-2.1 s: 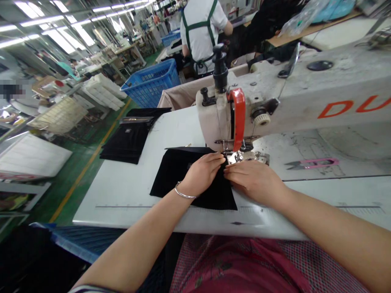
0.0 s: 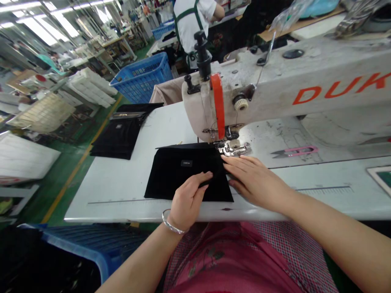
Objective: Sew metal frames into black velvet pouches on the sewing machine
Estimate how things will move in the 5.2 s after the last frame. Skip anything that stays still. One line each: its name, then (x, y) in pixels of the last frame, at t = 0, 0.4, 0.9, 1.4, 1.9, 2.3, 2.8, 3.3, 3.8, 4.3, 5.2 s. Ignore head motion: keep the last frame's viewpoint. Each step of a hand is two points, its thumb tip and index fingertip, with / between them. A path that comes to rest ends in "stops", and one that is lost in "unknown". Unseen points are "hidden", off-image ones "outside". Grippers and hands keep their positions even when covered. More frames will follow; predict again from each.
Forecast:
black velvet pouch with metal frame: (186, 173) (187, 172) (189, 171) (190, 171) (186, 170) (185, 163) stops
left hand: (205, 186)/(213, 175) (201, 183)/(208, 173) (213, 196)/(225, 186) (219, 199)/(231, 189) (219, 202)/(228, 195) (217, 190)/(225, 184) (213, 179)/(220, 173) (208, 178)/(216, 172) (218, 187)/(226, 182) (219, 191)/(228, 186) (222, 192)/(227, 188)
right hand: (234, 183)/(224, 170) (236, 211)/(230, 200) (239, 207)/(230, 207) (238, 209)/(231, 210) (238, 212)/(230, 212) (233, 203)/(224, 198) (236, 193)/(230, 190) (233, 191)/(227, 189) (234, 200)/(226, 196) (234, 204)/(224, 197) (235, 205)/(224, 198)

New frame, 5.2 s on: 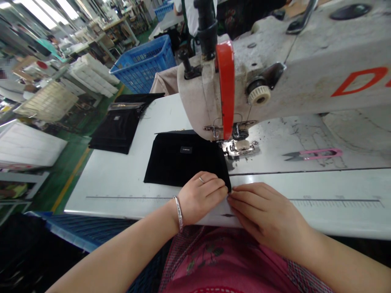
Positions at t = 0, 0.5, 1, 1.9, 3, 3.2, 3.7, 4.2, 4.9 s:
black velvet pouch with metal frame: (186, 160) (184, 157) (182, 140) (182, 129) (172, 139) (208, 210) (205, 204) (201, 200) (199, 203)
left hand: (223, 197)/(229, 193) (220, 192)/(227, 189) (217, 166)/(222, 164) (215, 149)/(220, 149) (204, 144)/(205, 142) (209, 165)/(206, 161) (206, 159)/(220, 152) (198, 245)/(216, 221) (160, 232)/(178, 205)
right hand: (238, 213)/(226, 205) (239, 202)/(227, 194) (231, 177)/(225, 171) (243, 155)/(241, 153) (238, 158)/(233, 156) (234, 168)/(223, 162) (233, 173)/(219, 168) (239, 176)/(227, 174) (224, 229)/(232, 230)

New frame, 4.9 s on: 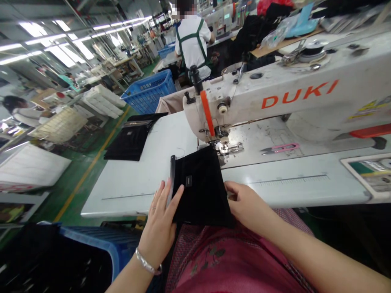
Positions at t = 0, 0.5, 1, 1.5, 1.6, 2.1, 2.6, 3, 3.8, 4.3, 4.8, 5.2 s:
black velvet pouch with metal frame: (199, 187) (197, 186) (197, 187) (197, 185) (196, 184) (196, 169) (195, 155) (193, 146) (190, 132) (180, 150) (194, 189) (192, 178)
left hand: (169, 214)/(183, 189) (213, 231)/(225, 219) (218, 233)/(226, 226) (221, 233)/(228, 228) (222, 232)/(229, 229) (221, 209)/(225, 207) (218, 187)/(222, 185) (214, 171)/(219, 171) (208, 149)/(214, 151) (206, 160)/(210, 153) (210, 173)/(217, 161) (211, 174)/(216, 161)
right hand: (218, 203)/(225, 204) (222, 232)/(224, 235) (222, 235)/(230, 248) (236, 231)/(231, 231) (237, 230)/(228, 226) (231, 208)/(223, 208) (232, 191)/(221, 186) (225, 173)/(221, 172) (224, 160)/(219, 156) (229, 157)/(230, 155) (226, 167)/(218, 164) (225, 172)/(225, 173)

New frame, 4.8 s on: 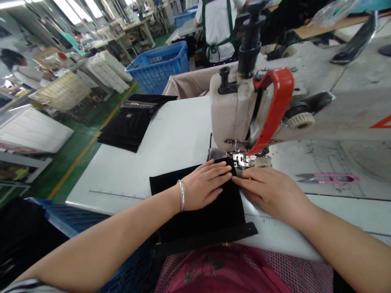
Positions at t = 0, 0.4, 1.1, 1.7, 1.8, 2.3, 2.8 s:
black velvet pouch with metal frame: (199, 208) (198, 194) (195, 182) (196, 151) (196, 147) (196, 139) (196, 148)
left hand: (221, 189)/(234, 176) (224, 194)/(233, 176) (236, 221)/(241, 204) (229, 180)/(234, 173) (229, 177)/(234, 170) (223, 168)/(226, 167) (228, 170)/(231, 170)
right hand: (245, 187)/(234, 180) (246, 199)/(244, 198) (255, 208)/(235, 199) (247, 179)/(234, 170) (247, 177)/(236, 169) (250, 167)/(256, 173) (241, 176)/(236, 175)

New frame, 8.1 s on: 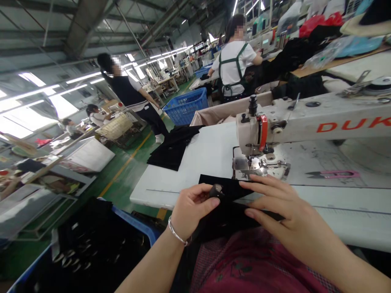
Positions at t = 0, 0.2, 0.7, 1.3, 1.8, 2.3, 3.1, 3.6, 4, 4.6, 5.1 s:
black velvet pouch with metal frame: (220, 208) (223, 210) (228, 211) (226, 216) (204, 237) (229, 182) (226, 178) (225, 177) (227, 175) (229, 174) (230, 174)
left hand: (221, 201)/(220, 193) (221, 202)/(222, 197) (223, 206)/(224, 201) (225, 206)/(224, 201) (228, 193)/(228, 195) unknown
right hand: (252, 210)/(249, 212) (252, 213)/(251, 215) (246, 213)/(246, 207) (243, 210)/(247, 212) (247, 221)/(227, 214) (260, 177)/(249, 175) (259, 179)/(251, 176) (259, 180)/(250, 177) (283, 179)/(268, 175) (268, 206)/(263, 203) (270, 207)/(266, 198)

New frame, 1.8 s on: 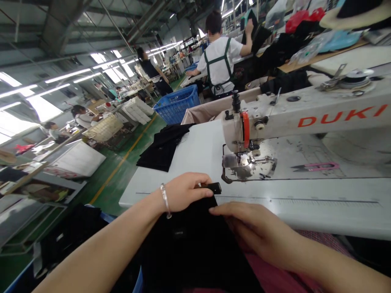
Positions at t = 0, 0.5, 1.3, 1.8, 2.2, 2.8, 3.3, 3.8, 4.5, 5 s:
black velvet pouch with metal frame: (189, 240) (218, 180) (215, 176) (215, 175) (215, 174) (218, 172) (218, 172) (220, 171) (217, 174) (214, 169)
right hand: (232, 220)/(213, 215) (249, 173)/(238, 172) (247, 175)/(239, 173) (248, 176)/(239, 174) (270, 174)/(256, 171) (256, 202)/(251, 199) (257, 202)/(253, 193) (258, 200)/(253, 205) (259, 201)/(249, 193) (254, 195)/(244, 187)

